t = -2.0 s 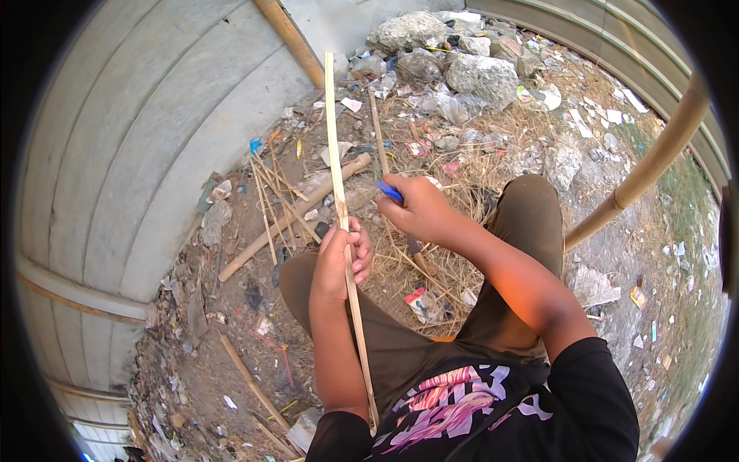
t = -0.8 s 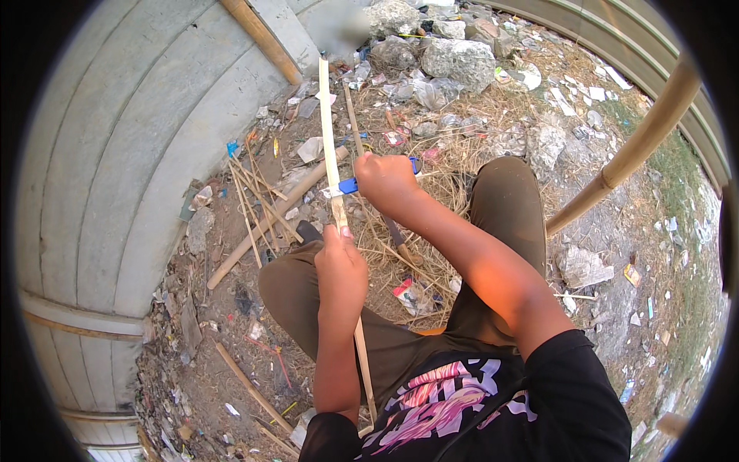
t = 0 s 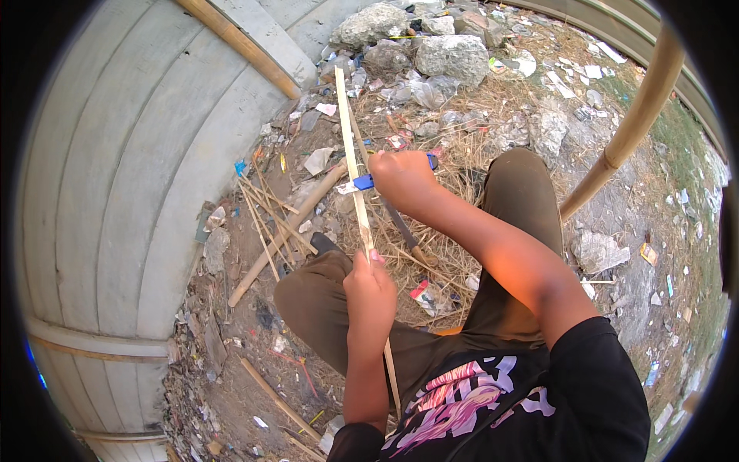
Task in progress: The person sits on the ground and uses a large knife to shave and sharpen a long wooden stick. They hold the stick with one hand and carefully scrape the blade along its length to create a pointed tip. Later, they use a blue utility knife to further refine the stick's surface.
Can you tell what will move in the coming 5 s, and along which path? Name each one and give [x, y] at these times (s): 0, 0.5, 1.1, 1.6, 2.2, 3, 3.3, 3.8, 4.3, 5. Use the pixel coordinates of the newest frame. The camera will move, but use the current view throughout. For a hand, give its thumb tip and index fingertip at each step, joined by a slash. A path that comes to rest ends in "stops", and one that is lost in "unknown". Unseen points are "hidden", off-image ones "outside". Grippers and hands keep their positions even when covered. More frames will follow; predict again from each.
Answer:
long split bamboo strip: [365, 231] [393, 227] [398, 226] [393, 229] [398, 237] [395, 231] [425, 237] [397, 240] [382, 235] [381, 252]
blue utility knife: [372, 180] [402, 75] [409, 78] [411, 96] [422, 93] [401, 106] [441, 72] [404, 136] [401, 189] [388, 131]
left hand: [376, 253]/[379, 263] [402, 259]/[400, 267] [402, 257]/[401, 269] [400, 262]/[396, 269] [404, 264]/[397, 270] [403, 265]/[397, 271] [424, 287]/[418, 290] [405, 269]/[414, 276] [389, 270]/[403, 281] [387, 291]/[403, 305]
right hand: [381, 168]/[385, 170] [420, 84]/[419, 86] [418, 88]/[417, 90] [423, 98]/[424, 102] [427, 100]/[431, 100] [410, 108]/[414, 110] [450, 85]/[450, 87] [402, 143]/[405, 141] [392, 193]/[397, 185] [387, 131]/[392, 127]

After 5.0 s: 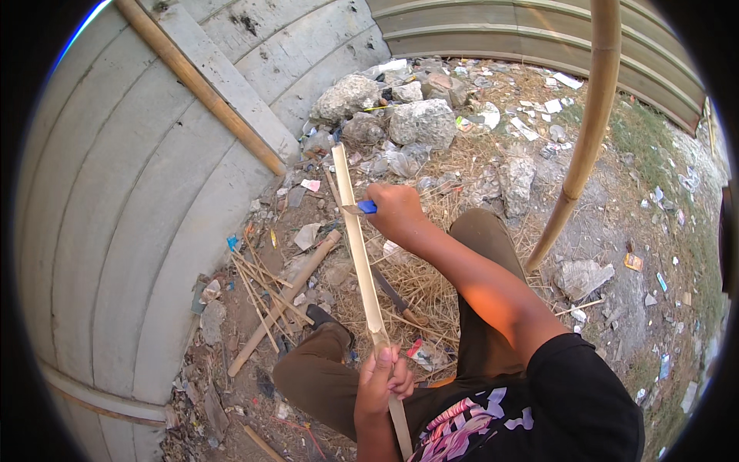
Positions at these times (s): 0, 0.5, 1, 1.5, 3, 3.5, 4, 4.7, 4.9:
long split bamboo strip: [373, 314] [367, 326] [364, 337] [426, 354] [324, 274] [442, 273] [333, 279] stops
blue utility knife: [369, 207] [355, 208] [346, 226] [398, 155] [340, 265] [342, 194] [345, 257] stops
left hand: [381, 347]/[397, 358] [375, 361]/[391, 372] [370, 369]/[386, 380] [405, 404]/[416, 419] [331, 299]/[355, 319] [429, 305]/[440, 327] [347, 312]/[370, 332] [337, 311]/[361, 330] [340, 310]/[363, 330]
right hand: [369, 207]/[373, 203] [360, 203]/[365, 203] [349, 245]/[355, 243] [379, 176]/[381, 181] [324, 262]/[334, 256] [334, 206]/[342, 214] [317, 257]/[336, 263] [322, 251]/[331, 252] [325, 254]/[335, 252]

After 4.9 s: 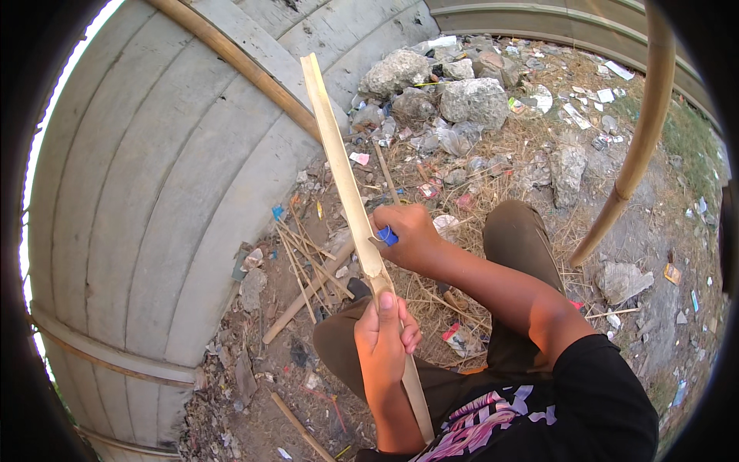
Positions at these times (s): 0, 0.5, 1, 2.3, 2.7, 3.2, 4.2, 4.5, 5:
long split bamboo strip: [371, 261] [360, 262] [367, 262] [396, 261] [467, 265] [378, 272] [404, 261] [416, 273] [464, 274]
blue utility knife: [388, 236] [382, 245] [389, 257] [400, 208] [437, 142] [395, 254] [412, 217] [416, 179] [463, 54]
left hand: [381, 293]/[402, 315] [373, 293]/[394, 314] [375, 293]/[398, 314] [401, 290]/[420, 314] [462, 302]/[469, 328] [387, 300]/[407, 320] [409, 298]/[427, 319] [423, 313]/[438, 338] [461, 326]/[469, 351]
right hand: [370, 234]/[380, 233] [372, 230]/[381, 231] [367, 254]/[382, 251] [380, 214]/[390, 217] [421, 160]/[426, 165] [376, 252]/[386, 249] [387, 206]/[407, 207] [392, 179]/[411, 180] [435, 63]/[451, 74]

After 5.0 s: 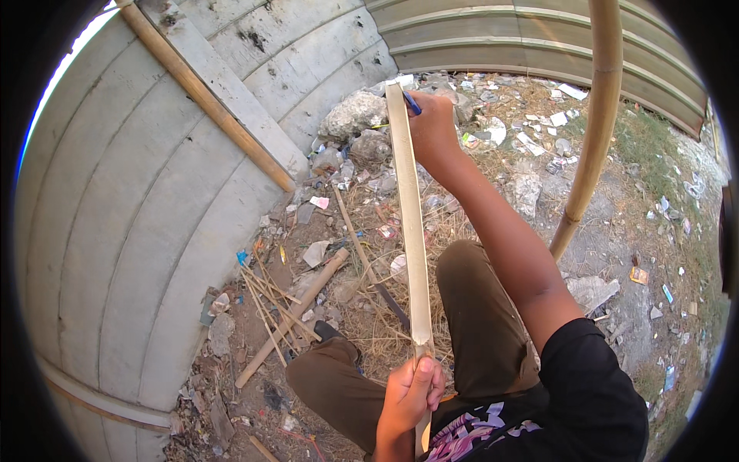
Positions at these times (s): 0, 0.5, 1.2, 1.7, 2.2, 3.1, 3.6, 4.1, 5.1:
long split bamboo strip: [420, 312] [351, 316] [360, 330] [362, 333] [387, 344] [370, 340] [368, 347] [394, 389] [403, 362]
blue utility knife: [412, 105] [382, 268] [371, 294] [370, 291] [381, 245] [373, 298] [372, 305] [398, 252] [396, 240]
left hand: [422, 359]/[434, 380] [355, 321]/[371, 337] [362, 335]/[380, 353] [364, 342]/[382, 360] [389, 362]/[406, 381] [382, 359]/[389, 366] [380, 369]/[382, 374] [401, 417]/[409, 417] [403, 389]/[417, 404]
right hand: [386, 116]/[401, 125] [366, 286]/[381, 286] [362, 284]/[374, 289] [362, 276]/[370, 283] [382, 244]/[386, 244] [374, 300]/[379, 295] [380, 294]/[383, 295] [397, 261]/[403, 263] [379, 243]/[391, 248]

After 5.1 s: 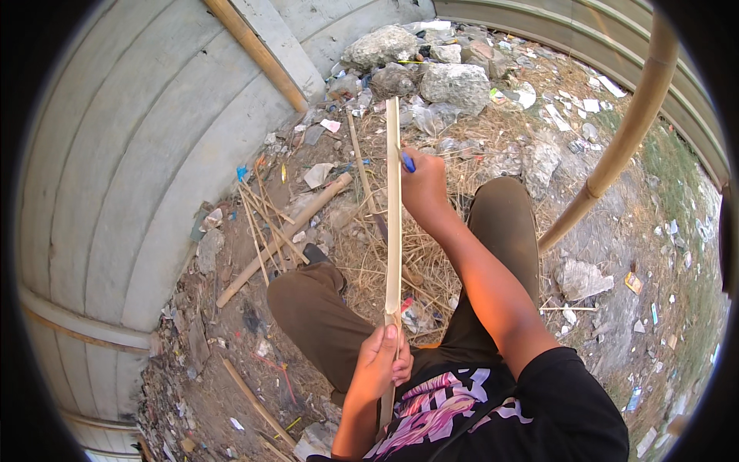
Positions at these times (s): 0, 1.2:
long split bamboo strip: [394, 295] [346, 273]
blue utility knife: [409, 163] [361, 233]
left hand: [389, 325]/[400, 345] [354, 300]/[358, 312]
right hand: [390, 162]/[401, 171] [367, 212]/[371, 218]

